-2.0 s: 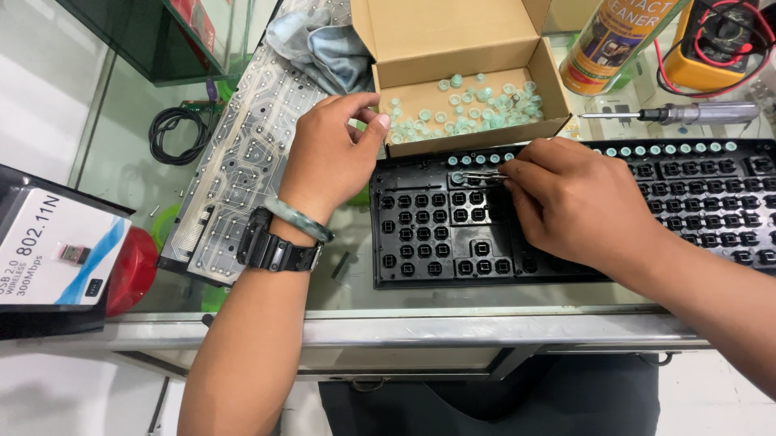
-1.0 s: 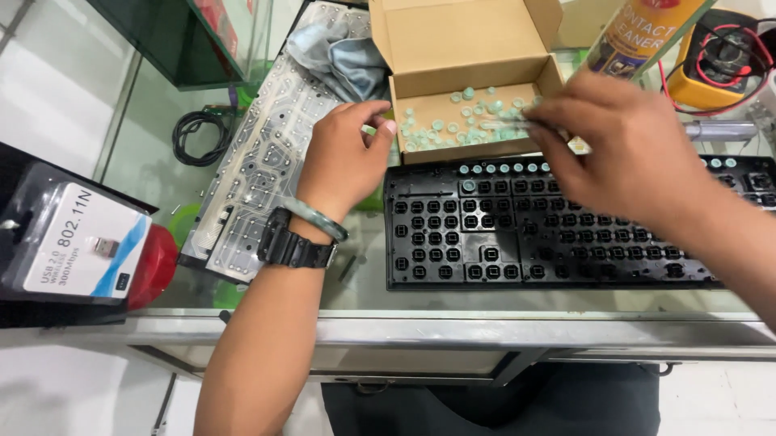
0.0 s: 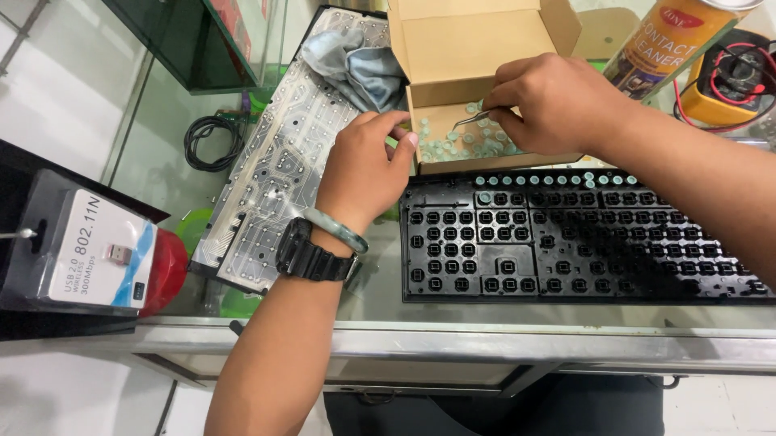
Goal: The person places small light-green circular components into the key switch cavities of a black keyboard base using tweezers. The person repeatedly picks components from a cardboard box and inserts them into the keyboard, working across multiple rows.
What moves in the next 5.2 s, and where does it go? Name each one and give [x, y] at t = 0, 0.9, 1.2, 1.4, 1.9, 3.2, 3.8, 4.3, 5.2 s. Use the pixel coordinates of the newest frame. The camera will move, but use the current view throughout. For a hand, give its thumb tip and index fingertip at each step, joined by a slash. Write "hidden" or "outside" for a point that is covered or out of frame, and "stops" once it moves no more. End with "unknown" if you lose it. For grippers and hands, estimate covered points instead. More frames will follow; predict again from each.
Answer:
metal tweezers: [478, 116] [486, 113] [525, 111] [564, 154] [550, 182] [538, 176] [531, 190] [531, 191] [582, 134]
light-green rubber dome: [452, 136] [453, 130] [493, 121] [523, 166] [505, 192] stops
right hand: [500, 110]/[491, 111] [505, 108]/[497, 106] [540, 109]/[532, 106] [595, 155]/[586, 153] [569, 183]/[562, 181] [563, 177]/[560, 178] [554, 195]/[547, 185] [559, 196]/[550, 184] [609, 139]/[604, 133]

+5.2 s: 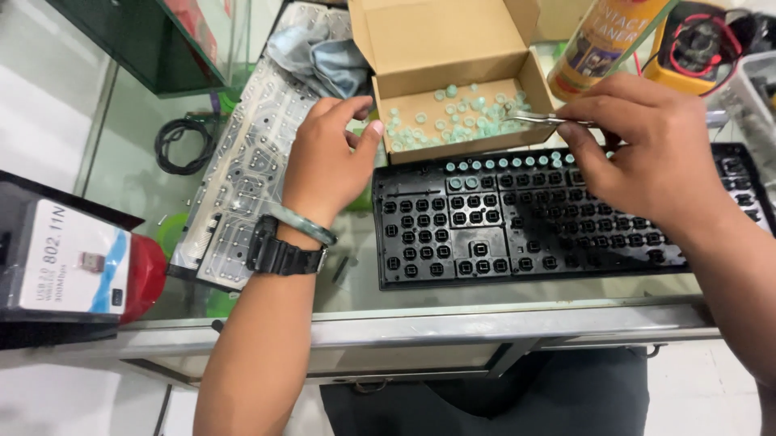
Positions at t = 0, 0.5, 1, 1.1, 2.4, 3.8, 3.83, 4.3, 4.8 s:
metal tweezers: [541, 119] [559, 109] [593, 100] [588, 97] [443, 94] [449, 104] [449, 104] [464, 95] [592, 117]
light-green rubber dome: hidden hidden hidden hidden [416, 122] [416, 122] [416, 122] [433, 113] [553, 118]
left hand: [375, 124]/[372, 104] [603, 402]/[610, 401] [548, 264]/[527, 248] [474, 194]/[467, 155] [386, 108]/[378, 75] [386, 109]/[377, 76] [386, 109]/[377, 76] [385, 110]/[377, 75] [387, 106]/[377, 70]
right hand: [566, 122]/[562, 116] [582, 114]/[574, 99] [608, 105]/[602, 83] [606, 105]/[602, 82] [461, 87]/[467, 93] [464, 101]/[470, 106] [464, 101]/[469, 107] [482, 92]/[481, 98] [620, 114]/[612, 107]

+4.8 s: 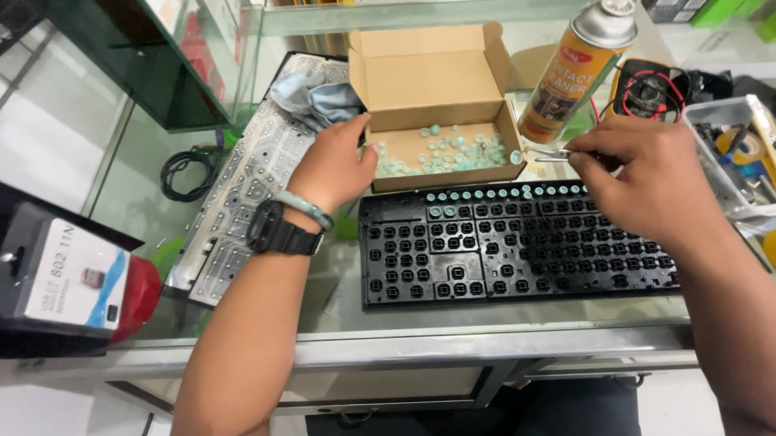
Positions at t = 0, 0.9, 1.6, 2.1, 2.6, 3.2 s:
metal tweezers: [553, 156] [500, 201] [495, 204] [493, 205] [492, 206] [447, 143]
light-green rubber dome: [517, 156] [470, 208] [467, 209] stops
left hand: [376, 144]/[368, 113] [375, 148]/[368, 116] [376, 148]/[368, 117] [376, 149]/[366, 117] [376, 149]/[368, 118] [357, 146]/[368, 117]
right hand: [575, 154]/[570, 148] [521, 208]/[513, 208] [512, 206]/[511, 206] [511, 208]/[506, 206] [510, 212]/[504, 204] [461, 142]/[457, 141]

